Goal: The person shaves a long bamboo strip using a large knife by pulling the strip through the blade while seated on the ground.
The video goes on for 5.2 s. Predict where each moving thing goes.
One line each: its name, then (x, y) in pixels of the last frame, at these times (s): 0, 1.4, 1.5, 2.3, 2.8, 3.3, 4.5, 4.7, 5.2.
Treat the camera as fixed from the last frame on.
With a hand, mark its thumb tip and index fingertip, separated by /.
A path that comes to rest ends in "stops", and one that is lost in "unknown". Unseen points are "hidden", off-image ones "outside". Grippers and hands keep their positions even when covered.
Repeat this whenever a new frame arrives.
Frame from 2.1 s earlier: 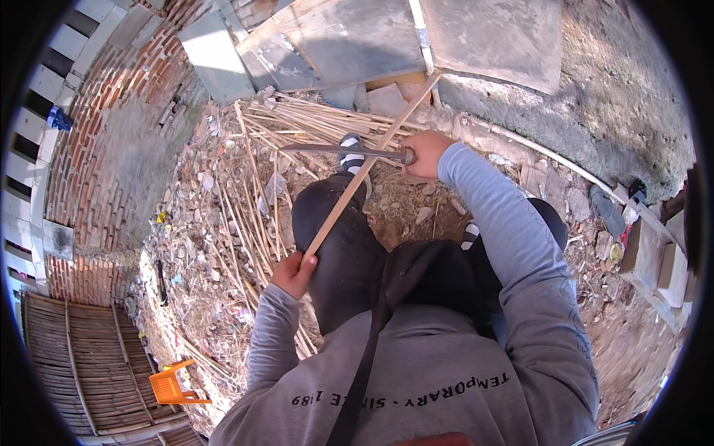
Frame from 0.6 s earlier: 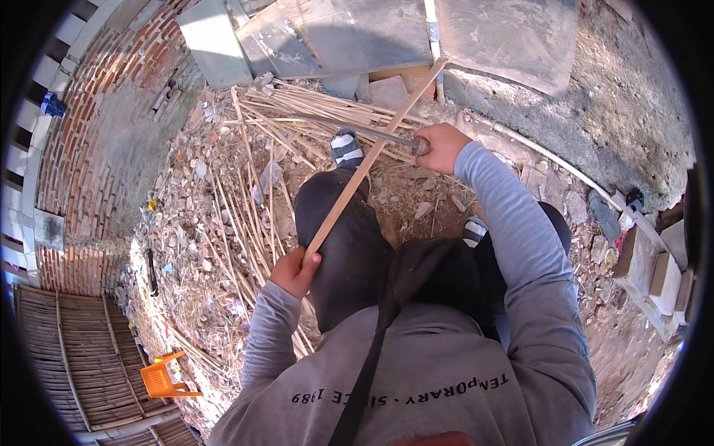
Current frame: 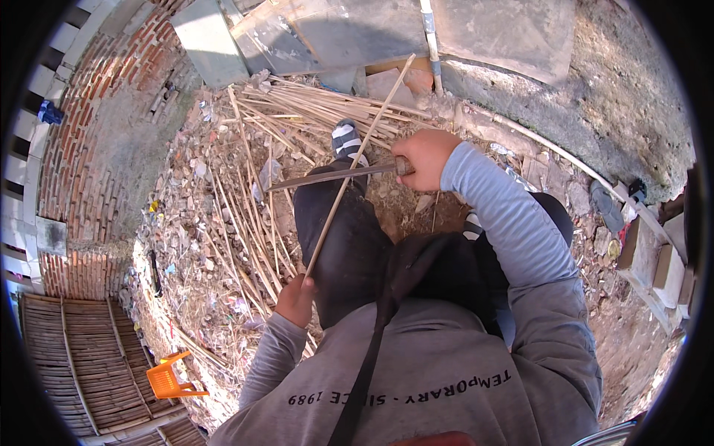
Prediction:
long bamboo strip: (355, 163) (351, 165) (351, 166) (352, 180) (350, 168) (350, 167) (353, 173) (360, 174) (372, 157)
large knife: (344, 174) (356, 125) (343, 151) (400, 110) (356, 122) (349, 133) (433, 89) (440, 83) (419, 49)
left hand: (308, 277)/(314, 290) (309, 275)/(306, 282) (308, 277)/(304, 283) (298, 286)/(296, 288) (300, 284)/(299, 286) (301, 284)/(299, 282) (301, 280)/(298, 283) (301, 288)/(298, 286) (309, 279)/(306, 281)
right hand: (404, 179)/(408, 159) (419, 147)/(417, 138) (407, 159)/(405, 148) (431, 138)/(433, 130) (423, 146)/(420, 136) (415, 149)/(415, 136) (443, 119)/(446, 113) (447, 109)/(455, 102) (426, 97)/(440, 90)

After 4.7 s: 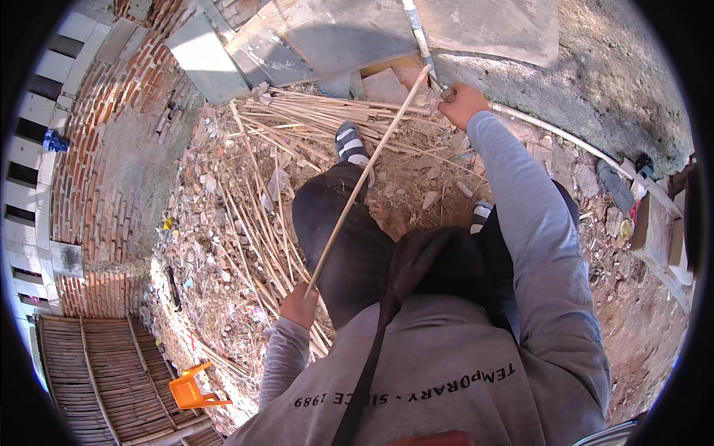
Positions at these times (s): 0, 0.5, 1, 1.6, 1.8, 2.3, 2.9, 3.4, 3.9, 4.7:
long bamboo strip: (364, 175) (373, 158) (363, 159) (364, 165) (364, 172) (365, 169) (354, 164) (352, 167) (357, 168) (360, 169)
large knife: (433, 78) (406, 47) (418, 44) (348, 142) (346, 162) (385, 116) (344, 149) (336, 163) (338, 184) (362, 124)
left hand: (313, 290)/(310, 289) (319, 281)/(317, 283) (318, 275)/(318, 283) (329, 276)/(318, 286) (330, 276)/(318, 285) (332, 271)/(320, 279) (323, 272)/(320, 282) stops
right hand: (442, 104)/(450, 96) (418, 94)/(432, 86) (417, 95)/(430, 88) (408, 156)/(407, 142) (410, 163)/(407, 151) (417, 137)/(415, 126) (403, 161)/(402, 150) (400, 166)/(395, 153) (401, 169)/(394, 156) (418, 140)/(416, 130)

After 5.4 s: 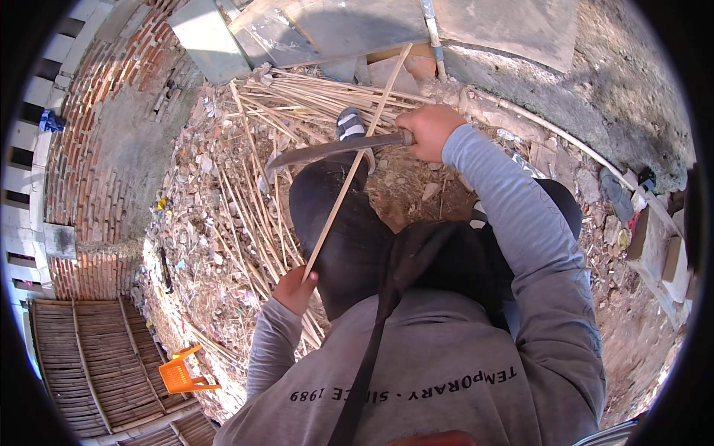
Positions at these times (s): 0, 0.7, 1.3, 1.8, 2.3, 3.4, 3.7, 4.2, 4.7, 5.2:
large knife: (346, 145) (364, 124) (338, 165) (343, 176) (342, 168) (373, 96) (345, 130) (353, 116) (357, 109) (368, 86)
left hand: (315, 274)/(313, 276) (315, 277)/(316, 288) (310, 281)/(310, 294) (315, 280)/(309, 288) (315, 278)/(311, 286) (320, 278)/(319, 282) (318, 278)/(314, 284) stops
right hand: (413, 145)/(406, 128) (428, 138)/(426, 130) (408, 154)/(402, 145) (411, 154)/(407, 140) (412, 149)/(406, 136) (430, 121)/(428, 113) (414, 137)/(410, 123) (420, 133)/(418, 122) (422, 132)/(419, 120) (427, 118)/(427, 104)

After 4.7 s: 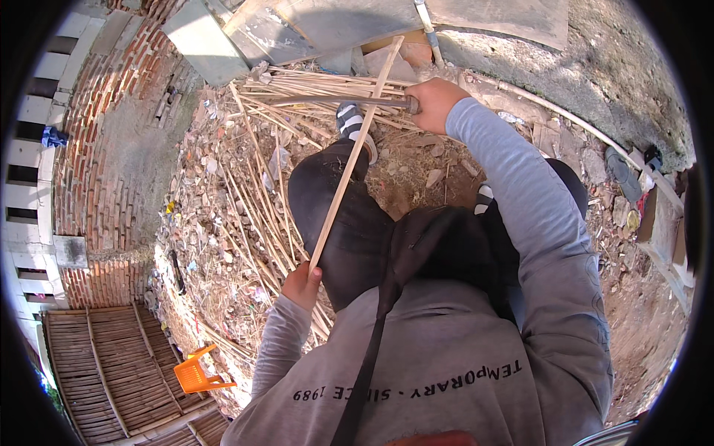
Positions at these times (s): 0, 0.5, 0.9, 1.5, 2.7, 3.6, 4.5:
long bamboo strip: (356, 152) (354, 150) (362, 160) (363, 148) (361, 141) (371, 182) (391, 126)
large knife: (351, 99) (361, 76) (424, 57) (413, 22) (372, 133) (391, 151) (401, 100)
left hand: (319, 270)/(315, 275) (324, 268)/(317, 273) (327, 267)/(317, 273) (317, 264)/(318, 275) (334, 239)/(325, 242) (342, 230)/(337, 234) (343, 222)/(333, 235)
right hand: (419, 117)/(415, 106) (423, 104)/(422, 90) (442, 83)/(444, 73) (443, 68)/(451, 57) (415, 141)/(415, 123) (445, 173)/(451, 155) (433, 127)/(435, 117)

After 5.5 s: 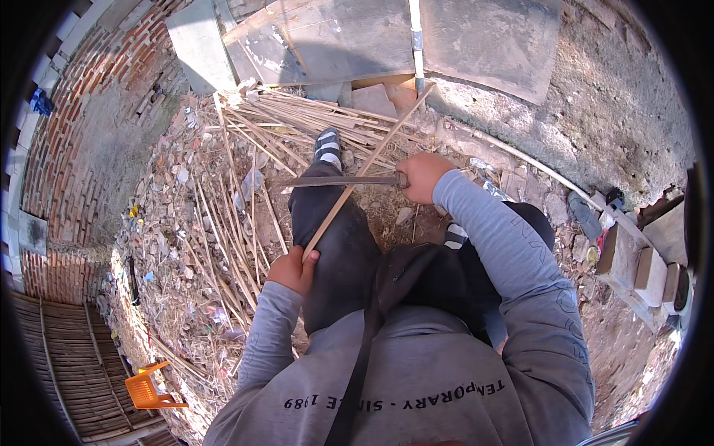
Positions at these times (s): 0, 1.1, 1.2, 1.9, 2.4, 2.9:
large knife: (347, 181) (339, 179) (343, 179) (370, 154) (348, 158) (343, 171)
right hand: (409, 190)/(410, 179) (401, 187)/(403, 170) (404, 183)/(404, 167) (406, 174)/(406, 161) (404, 178)/(404, 165) (407, 181)/(406, 168)

